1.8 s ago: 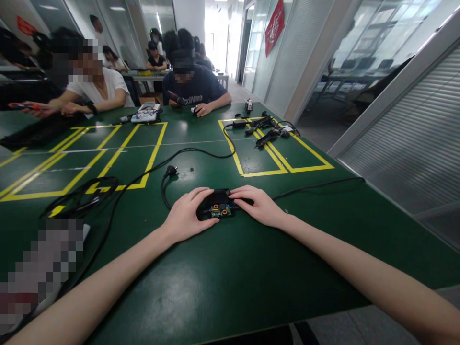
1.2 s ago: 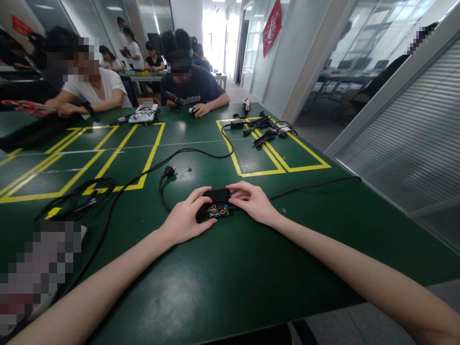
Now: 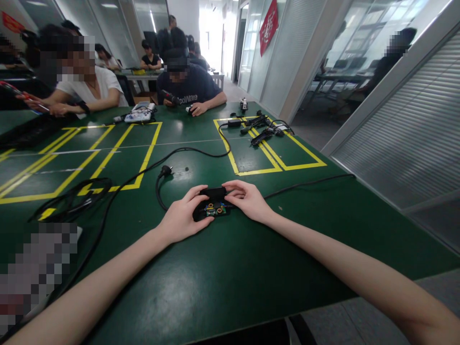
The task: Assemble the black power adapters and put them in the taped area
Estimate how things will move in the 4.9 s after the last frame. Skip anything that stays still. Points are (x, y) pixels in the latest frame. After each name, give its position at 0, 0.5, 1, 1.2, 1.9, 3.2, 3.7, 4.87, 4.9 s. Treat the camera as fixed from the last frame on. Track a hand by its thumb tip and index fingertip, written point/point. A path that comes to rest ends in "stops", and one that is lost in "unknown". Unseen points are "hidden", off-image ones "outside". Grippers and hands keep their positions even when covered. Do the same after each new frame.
black adapter top cover: (214, 195) (216, 196) (215, 198) (215, 199) (216, 206) (216, 213) (216, 214) (213, 206) (213, 207)
left hand: (208, 219)/(208, 203) (208, 219)/(207, 199) (207, 219)/(209, 191) (207, 219)/(210, 191) (209, 219)/(211, 208) (214, 223)/(208, 218) (214, 223)/(213, 211) (211, 218)/(205, 211) (211, 217)/(204, 212)
right hand: (223, 201)/(218, 190) (224, 190)/(219, 190) (226, 188)/(220, 191) (228, 186)/(221, 190) (220, 210)/(216, 202) (217, 225)/(216, 214) (217, 227)/(217, 213) (223, 217)/(218, 210) (222, 219)/(217, 209)

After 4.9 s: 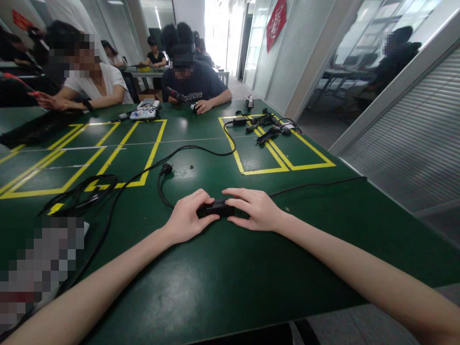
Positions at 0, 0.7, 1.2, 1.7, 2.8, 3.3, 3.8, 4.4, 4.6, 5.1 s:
black adapter top cover: (218, 206) (221, 208) (221, 207) (254, 167) (307, 153) (304, 157) (304, 157) (308, 157) hidden hidden
black adapter bottom shell: (219, 213) (222, 215) (222, 216) (254, 173) (306, 159) (302, 163) (302, 163) (304, 169) (303, 168) (300, 165)
left hand: (216, 216)/(210, 210) (220, 218)/(215, 210) (217, 216)/(214, 211) (213, 213)/(220, 199) (215, 219)/(221, 217) (215, 219)/(219, 218) stops
right hand: (227, 218)/(223, 207) (226, 218)/(220, 206) (225, 221)/(211, 211) (252, 181)/(247, 161) (298, 160)/(302, 153) (295, 165)/(300, 156) (296, 166)/(301, 156) (308, 158)/(310, 158) (306, 160)/(310, 157) (300, 163)/(306, 150)

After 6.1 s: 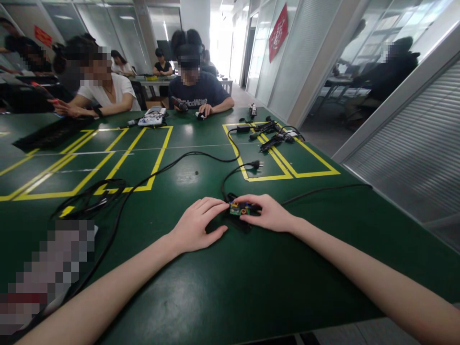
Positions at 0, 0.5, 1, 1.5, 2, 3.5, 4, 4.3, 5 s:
circuit board with black power cables: (240, 209) (231, 217) (231, 215) (225, 211) (223, 211) (226, 223) (224, 213) stops
black adapter top cover: (238, 199) (223, 201) (220, 197) stops
black adapter bottom shell: (240, 223) (236, 238) (233, 237) (235, 235) (228, 228) (226, 228) (224, 218) stops
left hand: (222, 228)/(228, 212) (222, 231)/(228, 205) (217, 218)/(222, 215) (211, 213)/(214, 213) (206, 213)/(209, 214) (207, 226)/(209, 228) (207, 216)/(209, 217) (206, 214)/(208, 218) (210, 218)/(209, 221)
right hand: (241, 217)/(232, 205) (233, 226)/(223, 212) (229, 232)/(222, 209) (246, 247)/(234, 212) (236, 239)/(230, 224) (242, 219)/(238, 222) (238, 213)/(233, 213) stops

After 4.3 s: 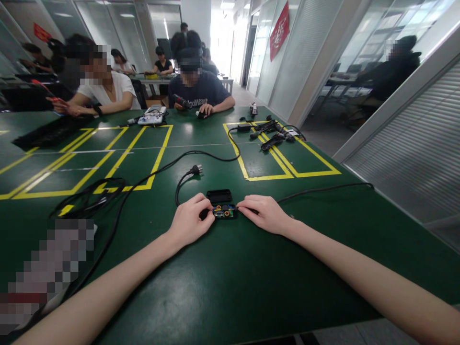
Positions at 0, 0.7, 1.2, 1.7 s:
left hand: (206, 213)/(208, 218) (210, 217)/(209, 220) (203, 204)/(207, 199) (207, 203)/(207, 199)
right hand: (237, 210)/(234, 214) (236, 213)/(233, 213) (235, 209)/(224, 203) (237, 202)/(230, 203)

